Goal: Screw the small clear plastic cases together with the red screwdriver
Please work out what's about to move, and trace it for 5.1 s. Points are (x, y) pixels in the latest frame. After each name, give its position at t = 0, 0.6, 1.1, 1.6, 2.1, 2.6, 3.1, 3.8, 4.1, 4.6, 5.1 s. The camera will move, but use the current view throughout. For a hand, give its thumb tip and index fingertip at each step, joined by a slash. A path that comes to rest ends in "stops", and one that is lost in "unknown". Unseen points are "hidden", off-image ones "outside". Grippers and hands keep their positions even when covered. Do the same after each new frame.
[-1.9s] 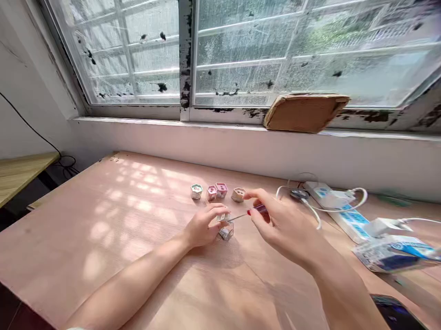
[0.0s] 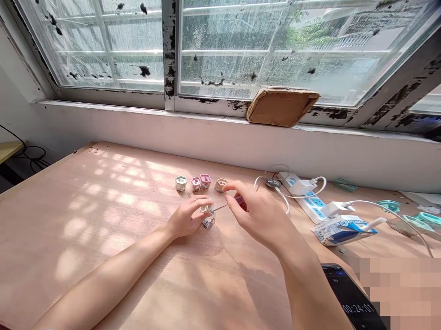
red and purple screwdriver: (230, 204) (230, 203) (230, 204) (231, 203) (230, 202) (259, 207) (244, 227) (244, 225) (241, 225) (239, 225) (243, 224)
right hand: (231, 194)/(223, 192) (228, 193)/(223, 194) (229, 193)/(223, 196) (230, 192)/(226, 194) (228, 193)/(223, 195) (264, 199)/(258, 198) (250, 220)/(245, 221) (247, 220)/(240, 223) (245, 219)/(238, 223) (244, 221)/(238, 224) (248, 220)/(244, 222)

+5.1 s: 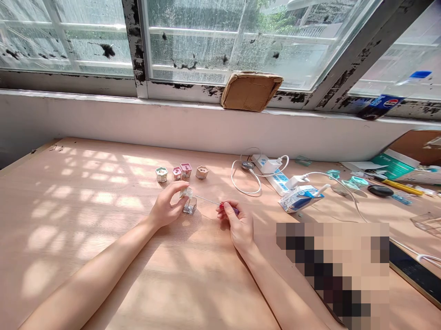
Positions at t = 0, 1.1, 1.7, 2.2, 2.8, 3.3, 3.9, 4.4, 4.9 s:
red and purple screwdriver: (221, 206) (221, 221) (220, 222) (220, 208) (215, 201) (217, 201) (210, 194) (210, 196) (216, 186)
white square case lid: (186, 192) (200, 208) (197, 205) (181, 188) (186, 197) (192, 204) (189, 196) stops
left hand: (185, 196)/(190, 186) (199, 215)/(208, 209) (196, 213)/(207, 208) (180, 190)/(183, 180) (189, 201)/(194, 190) (193, 211)/(199, 199) (188, 204)/(194, 195) (188, 204)/(189, 198) (188, 204)/(190, 198)
right hand: (225, 202)/(222, 204) (206, 216)/(206, 208) (207, 219)/(208, 212) (205, 203)/(207, 201) (204, 199)/(201, 197) (207, 197)/(203, 198) (208, 197)/(205, 195) (209, 198)/(206, 194) (215, 188)/(213, 186)

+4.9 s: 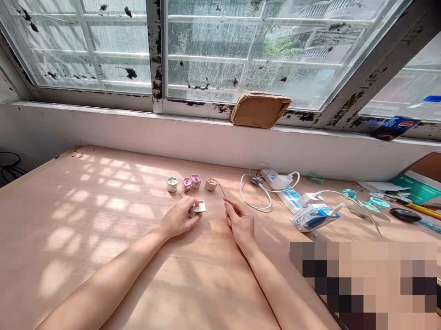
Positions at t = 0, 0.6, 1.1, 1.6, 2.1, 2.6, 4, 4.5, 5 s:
red and purple screwdriver: (226, 199) (234, 192) (228, 195) (221, 201) (220, 200) (215, 206) (212, 210) (212, 209) (221, 199)
white square case lid: (200, 206) (196, 201) (190, 195) (180, 189) (179, 183) stops
clear square plastic case: (194, 212) (190, 207) (183, 201) (177, 194) (178, 192) stops
beige hexagonal case lid: (211, 182) (211, 182) (211, 182) (198, 190) (194, 193) (189, 199) (203, 208) (199, 207) (209, 200)
clear hexagonal plastic case: (210, 188) (210, 188) (210, 188) (198, 196) (193, 198) (190, 206) (194, 209) (193, 208) (197, 207)
left hand: (198, 215)/(200, 210) (195, 211)/(195, 205) (186, 201)/(189, 196) (170, 194)/(176, 186) (182, 197)/(183, 194) (191, 202)/(190, 193) (199, 216)/(203, 203) (197, 216)/(203, 203) (197, 213)/(196, 202)
right hand: (225, 201)/(223, 199) (230, 192)/(232, 189) (225, 195)/(223, 194) (221, 202)/(217, 200) (219, 202)/(215, 200) (215, 206)/(210, 203) (199, 213)/(198, 206) (199, 211)/(200, 206) (213, 200)/(210, 200)

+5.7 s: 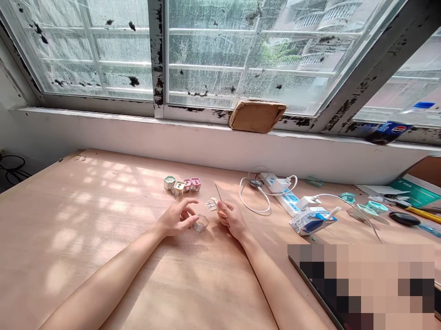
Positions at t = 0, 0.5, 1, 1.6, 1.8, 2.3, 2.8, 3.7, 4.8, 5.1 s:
red and purple screwdriver: (221, 202) (219, 203) (214, 209) (213, 207) (214, 207) (216, 206) (214, 205) (222, 205) (226, 232) (227, 231)
beige hexagonal case lid: (212, 204) (211, 207) (206, 217) (201, 213) (202, 213) (205, 212) (201, 204) (198, 205) (201, 208) (201, 208)
clear hexagonal plastic case: (201, 224) (212, 236) (212, 236) (212, 236) (212, 236) (212, 236) (212, 236) (212, 236) (207, 232) (208, 231)
left hand: (198, 219)/(199, 204) (200, 224)/(204, 214) (204, 223)/(207, 208) (205, 222)/(201, 204) (205, 222)/(203, 204) (196, 212)/(204, 206) (196, 208)/(198, 208) (200, 211)/(197, 201) (202, 214)/(199, 203) (203, 216)/(200, 203)
right hand: (217, 201)/(219, 211) (217, 202)/(220, 213) (211, 210)/(219, 219) (206, 210)/(206, 215) (205, 210)/(203, 213) (207, 208)/(205, 212) (206, 207)/(202, 207) (217, 206)/(211, 210) (220, 234)/(217, 245) (221, 231)/(216, 242)

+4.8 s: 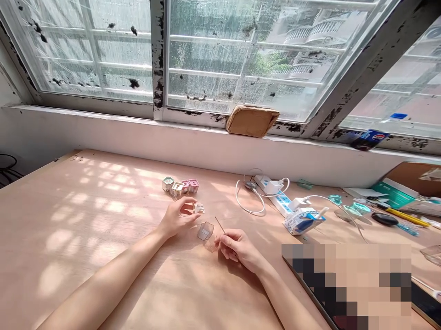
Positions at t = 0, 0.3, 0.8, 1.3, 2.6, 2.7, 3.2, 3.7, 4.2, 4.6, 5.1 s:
red and purple screwdriver: (224, 232) (224, 230) (224, 231) (227, 227) (225, 229) (225, 229) (221, 232) (229, 220) (232, 229) (235, 225) (242, 222)
right hand: (218, 234)/(214, 244) (219, 231)/(213, 241) (217, 231)/(212, 239) (220, 227)/(214, 235) (219, 228)/(213, 236) (219, 228)/(213, 236) (216, 231)/(208, 237) (229, 221)/(222, 214) (232, 221)/(226, 218) (229, 222)/(231, 219) (238, 220)/(236, 220)

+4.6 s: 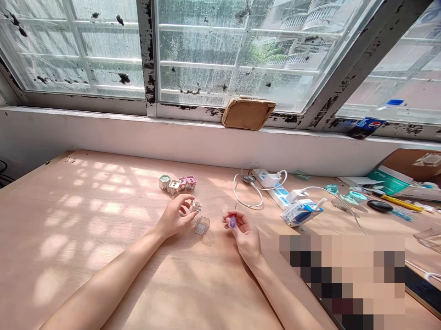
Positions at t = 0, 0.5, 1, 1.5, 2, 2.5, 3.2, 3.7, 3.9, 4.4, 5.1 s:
red and purple screwdriver: (233, 220) (240, 217) (240, 217) (231, 224) (229, 224) (230, 231) (227, 230) (226, 233) (225, 233) (227, 230) (230, 232)
beige hexagonal case lid: (196, 206) (196, 206) (197, 206) (200, 211) (201, 212) stops
left hand: (197, 212)/(196, 200) (196, 212)/(194, 199) (197, 212)/(195, 200) (199, 216)/(204, 206) (198, 216)/(205, 208) (199, 216)/(207, 212) stops
right hand: (227, 218)/(229, 214) (236, 216)/(234, 215) (240, 216)/(240, 214) (230, 225)/(230, 222) (228, 225)/(228, 223) (229, 229)/(227, 232) (232, 232)/(227, 229) (228, 234)/(223, 234) (228, 235)/(222, 235) (231, 234)/(227, 227) (234, 233)/(230, 227)

